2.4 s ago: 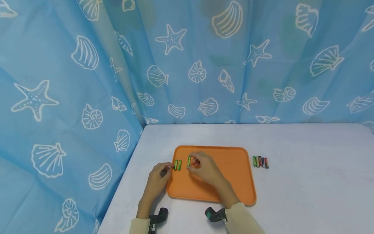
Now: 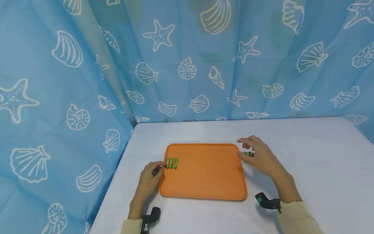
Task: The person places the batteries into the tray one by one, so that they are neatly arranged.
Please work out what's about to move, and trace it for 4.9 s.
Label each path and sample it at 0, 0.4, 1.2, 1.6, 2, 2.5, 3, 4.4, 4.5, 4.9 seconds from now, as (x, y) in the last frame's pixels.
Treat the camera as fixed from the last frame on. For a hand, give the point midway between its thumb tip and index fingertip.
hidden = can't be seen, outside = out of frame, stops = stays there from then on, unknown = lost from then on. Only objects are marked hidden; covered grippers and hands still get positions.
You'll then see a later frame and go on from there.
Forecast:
red and black battery: (256, 158) (256, 158) (257, 157) (259, 155) (255, 149) (240, 151) (232, 152) (208, 163) (206, 164) (202, 166)
right hand: (239, 147) (255, 156) (256, 158) (258, 155) (254, 149) (241, 151) (232, 152) (209, 163) (207, 165) (203, 166)

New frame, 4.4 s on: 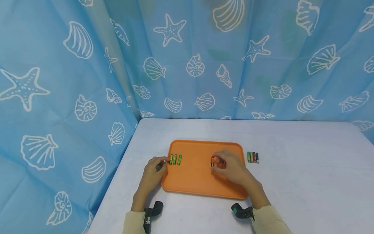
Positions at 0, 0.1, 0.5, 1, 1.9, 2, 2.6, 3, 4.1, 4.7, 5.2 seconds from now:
red and black battery: (213, 161) (210, 162) (206, 164) (204, 165) (193, 162) (191, 162) (186, 160) stops
right hand: (213, 161) (211, 163) (207, 164) (205, 164) (195, 161) (194, 161) (189, 159) (187, 159) (208, 155) (233, 153) (248, 151)

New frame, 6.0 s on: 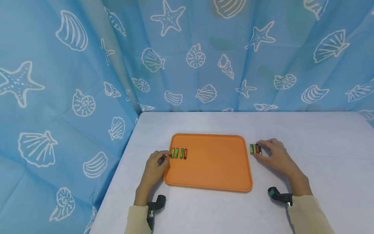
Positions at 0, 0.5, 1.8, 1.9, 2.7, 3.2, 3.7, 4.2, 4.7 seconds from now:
orange and black battery: (257, 149) (257, 149) (255, 146) (251, 143) (224, 156) (216, 157) (209, 157) (204, 159) (198, 159)
right hand: (255, 148) (255, 148) (254, 146) (251, 144) (225, 156) (218, 157) (210, 157) (206, 158) (200, 158)

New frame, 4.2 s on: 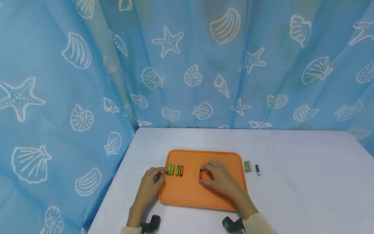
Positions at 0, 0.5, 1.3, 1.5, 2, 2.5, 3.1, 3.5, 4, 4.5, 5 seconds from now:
orange and black battery: (200, 175) (194, 174) (187, 172) stops
dark blue and silver battery: (258, 170) (258, 170) (258, 170) (258, 170) (258, 170) (258, 170) (258, 170) (258, 170) (259, 169) (259, 168) (250, 166)
right hand: (203, 174) (197, 174) (189, 170) (188, 170) (208, 163) (235, 170) (261, 153) (261, 163) (257, 168) (258, 166) (249, 165)

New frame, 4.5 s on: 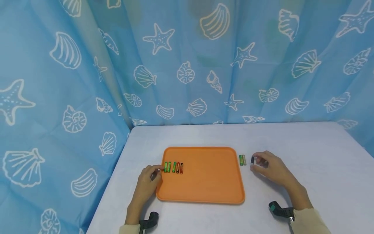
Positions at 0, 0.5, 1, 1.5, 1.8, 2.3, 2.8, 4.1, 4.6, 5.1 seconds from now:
dark blue and silver battery: (252, 161) (244, 160) (225, 162) (211, 166) (200, 166) (191, 168) (187, 168) stops
right hand: (252, 160) (243, 158) (225, 162) (213, 166) (202, 166) (193, 168) (189, 167) (218, 156) (239, 156) (245, 158)

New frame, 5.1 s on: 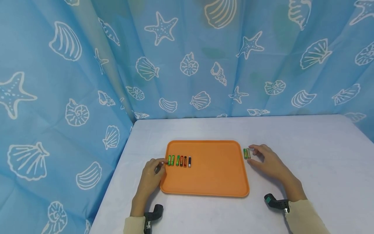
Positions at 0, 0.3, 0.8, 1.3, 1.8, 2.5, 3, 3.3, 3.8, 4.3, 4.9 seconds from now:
light green and gold battery: (248, 153) (248, 154) (249, 154) (248, 152) (237, 153) (220, 158) (214, 160) (210, 161) (205, 162) (197, 161) (194, 161)
right hand: (249, 152) (249, 153) (249, 154) (248, 151) (238, 153) (221, 158) (215, 161) (212, 162) (207, 163) (200, 162) (199, 158)

